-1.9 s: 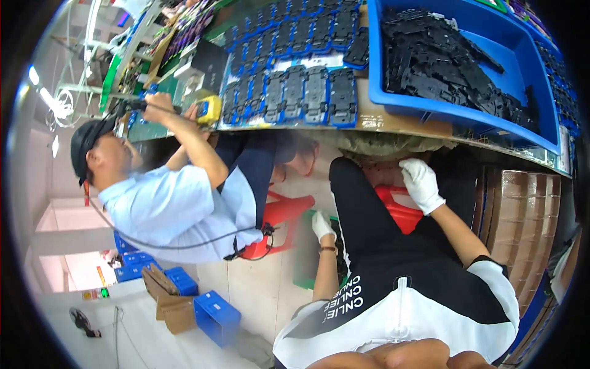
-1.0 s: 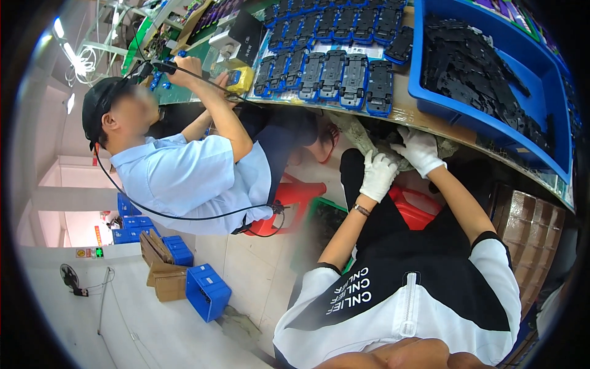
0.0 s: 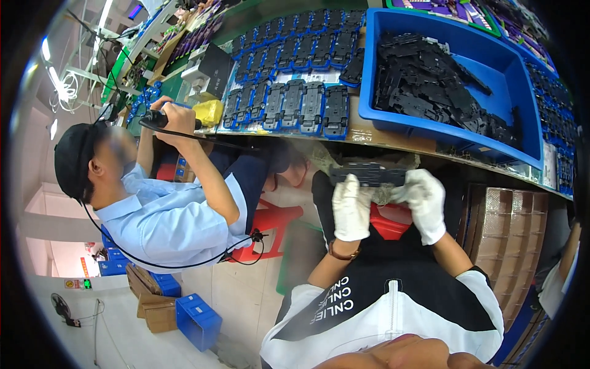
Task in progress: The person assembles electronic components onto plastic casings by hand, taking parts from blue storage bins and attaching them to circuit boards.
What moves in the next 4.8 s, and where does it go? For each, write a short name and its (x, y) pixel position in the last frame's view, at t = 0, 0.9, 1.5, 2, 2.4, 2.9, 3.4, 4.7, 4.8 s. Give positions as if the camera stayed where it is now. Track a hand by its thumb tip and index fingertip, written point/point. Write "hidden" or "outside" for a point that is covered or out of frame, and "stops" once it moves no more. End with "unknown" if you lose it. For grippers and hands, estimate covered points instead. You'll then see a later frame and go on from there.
black plastic chassis plate: (367, 175) (407, 184) (423, 191) (419, 194) (418, 201) (420, 206) (446, 222) (406, 192) (403, 192)
black plastic chassis plate: hidden (512, 121) (484, 167) (460, 164) (452, 169) (456, 169) (476, 220) (418, 166) (415, 166)
left hand: (349, 180)/(355, 169) (402, 192)/(403, 155) (427, 211)/(416, 160) (424, 214)/(410, 163) (418, 220)/(410, 170) (420, 223)/(416, 176) (437, 228)/(446, 202) (403, 208)/(409, 197) (401, 209)/(408, 197)
right hand: (408, 183)/(406, 177) (520, 143)/(527, 130) (496, 189)/(501, 194) (469, 189)/(479, 192) (462, 197)/(471, 195) (470, 187)/(478, 192) (470, 185)/(472, 184) (455, 187)/(446, 177) (454, 185)/(445, 176)

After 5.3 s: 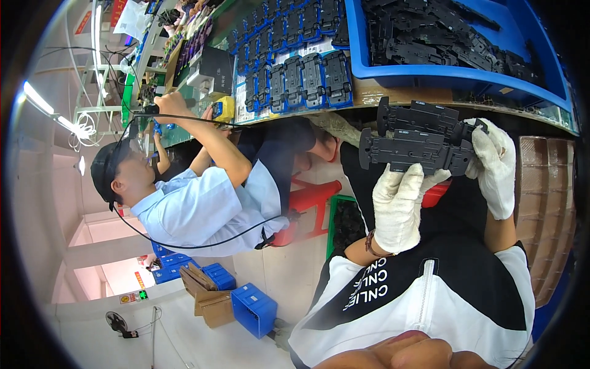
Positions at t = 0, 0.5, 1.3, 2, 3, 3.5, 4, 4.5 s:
black plastic chassis plate: (414, 152) (416, 152) (417, 151) (416, 152) (408, 135) (380, 140) (402, 141) (407, 144)
black plastic chassis plate: (426, 120) (427, 121) (429, 122) (429, 121) (445, 121) (448, 107) (454, 105) (453, 105)
left hand: (413, 171)/(419, 158) (412, 170)/(419, 159) (413, 170)/(420, 156) (412, 187)/(415, 147) (402, 156)/(404, 133) (359, 146)/(357, 122) (384, 141)/(385, 115) (391, 144)/(395, 118)
right hand: (474, 133)/(463, 125) (472, 137)/(461, 126) (473, 139)/(462, 130) (472, 146)/(463, 130) (473, 137)/(464, 127) (490, 124)/(480, 131) (494, 126)/(484, 127) (494, 124)/(484, 126)

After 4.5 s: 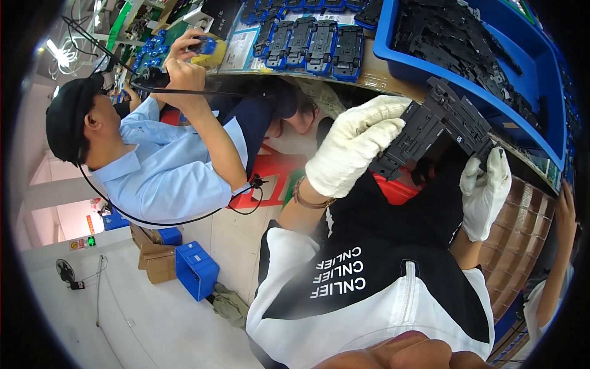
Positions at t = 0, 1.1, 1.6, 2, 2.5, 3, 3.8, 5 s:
black plastic chassis plate: (412, 136) (423, 126) (433, 122) (540, 78) hidden hidden hidden hidden
black plastic chassis plate: (460, 117) (459, 120) (456, 133) (545, 84) hidden hidden hidden hidden
green woven sack: (327, 98) (327, 98) (327, 98) (381, 132) (364, 124) (337, 126) (342, 134) (375, 137)
bunch of black chassis plates: hidden hidden hidden hidden hidden (345, 96) (327, 89) (538, 46)
left hand: (397, 130)/(405, 107) (404, 137)/(409, 110) (424, 152)/(418, 116) (351, 113)/(326, 117) (359, 129)/(360, 123) (346, 133)/(349, 131) (329, 125)/(335, 122) (334, 123)/(344, 117)
right hand: (494, 149)/(483, 147) (478, 151)/(466, 141) (455, 151)/(460, 134) (553, 96)/(560, 89) (381, 111)/(378, 99) (349, 109)/(355, 88) (322, 105)/(336, 80) unknown

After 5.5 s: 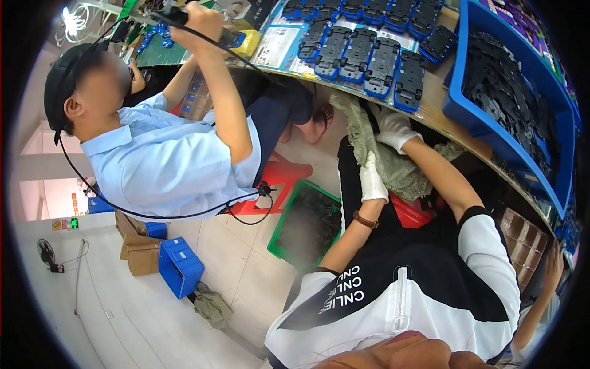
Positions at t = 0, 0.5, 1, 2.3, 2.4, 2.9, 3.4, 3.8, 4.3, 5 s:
green woven sack: (389, 166) (386, 159) (384, 165) (383, 153) (385, 156) (382, 157) (388, 170) (381, 165) (377, 121) (385, 169)
bunch of black chassis plates: hidden hidden hidden hidden hidden hidden (377, 124) (380, 130) (425, 180) hidden
left hand: (369, 152)/(374, 147) (367, 148)/(370, 143) (358, 150)/(360, 144) (353, 80)/(354, 77) (343, 80)/(351, 74) (357, 115)/(330, 111) (370, 137)/(371, 133) (359, 142)/(360, 138) (362, 148)/(373, 142) (361, 146)/(364, 146)
right hand: (371, 135)/(371, 97) (360, 99)/(354, 80) (372, 126)/(368, 118) (387, 143)/(385, 124) (381, 140)/(380, 113) (377, 120)/(367, 99) (383, 124)/(378, 117) (394, 138)/(388, 133) (438, 182)/(446, 152) (428, 162)/(427, 142)

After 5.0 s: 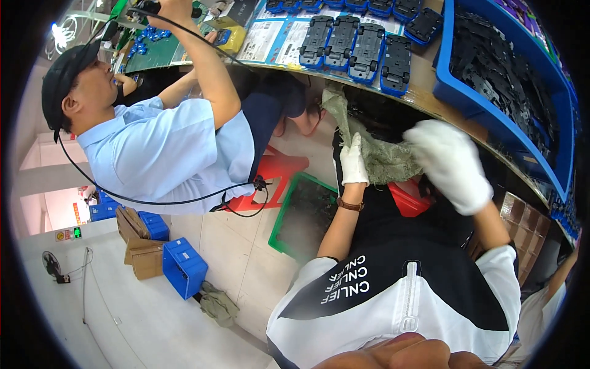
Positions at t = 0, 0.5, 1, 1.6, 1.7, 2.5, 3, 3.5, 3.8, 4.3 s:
green woven sack: (383, 155) (388, 151) (376, 155) (381, 156) (377, 158) (387, 171) (401, 163) (388, 154) (389, 162) (388, 164)
bunch of black chassis plates: hidden hidden hidden (386, 124) (386, 131) (437, 158) hidden hidden hidden hidden
left hand: (357, 132)/(361, 133) (368, 135)/(369, 131) (357, 136)/(359, 134) (346, 135)/(348, 133) (340, 135)/(345, 132) (349, 139)/(355, 133) (368, 135)/(372, 133) (366, 141)/(368, 139) (371, 148)/(369, 142) (372, 159)/(365, 139)
right hand: (426, 146)/(424, 126) (356, 86)/(355, 71) (357, 99)/(359, 94) (402, 129)/(397, 121) (405, 134)/(399, 126) (476, 172)/(473, 157) (545, 137)/(554, 118) (390, 137)/(385, 102) (388, 128)/(386, 91) (384, 108)/(406, 106)

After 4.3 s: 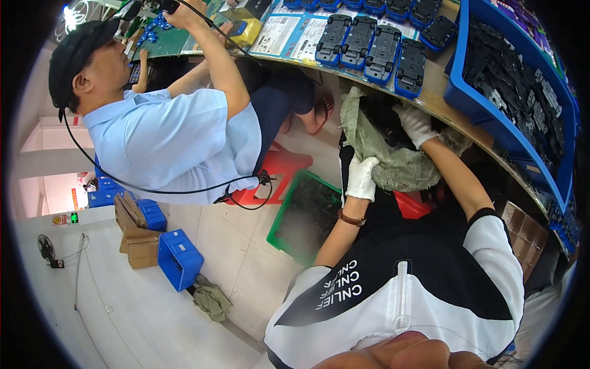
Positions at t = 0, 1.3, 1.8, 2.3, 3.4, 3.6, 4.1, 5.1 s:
green woven sack: (395, 164) (434, 168) (434, 168) (434, 168) (434, 168) (434, 168) (434, 168) (416, 164)
bunch of black chassis plates: hidden (428, 166) (433, 146) (434, 149) (570, 156) hidden hidden hidden
left hand: (379, 159)/(372, 138) (425, 126)/(415, 116) (407, 108)/(404, 100) (369, 89)/(376, 83) (424, 122)/(423, 108) (426, 108)/(424, 94) (417, 109)/(413, 95) (413, 179)/(416, 176)
right hand: (392, 110)/(414, 110) (429, 155)/(426, 155) (438, 143)/(442, 135) (423, 133)/(431, 122) unknown

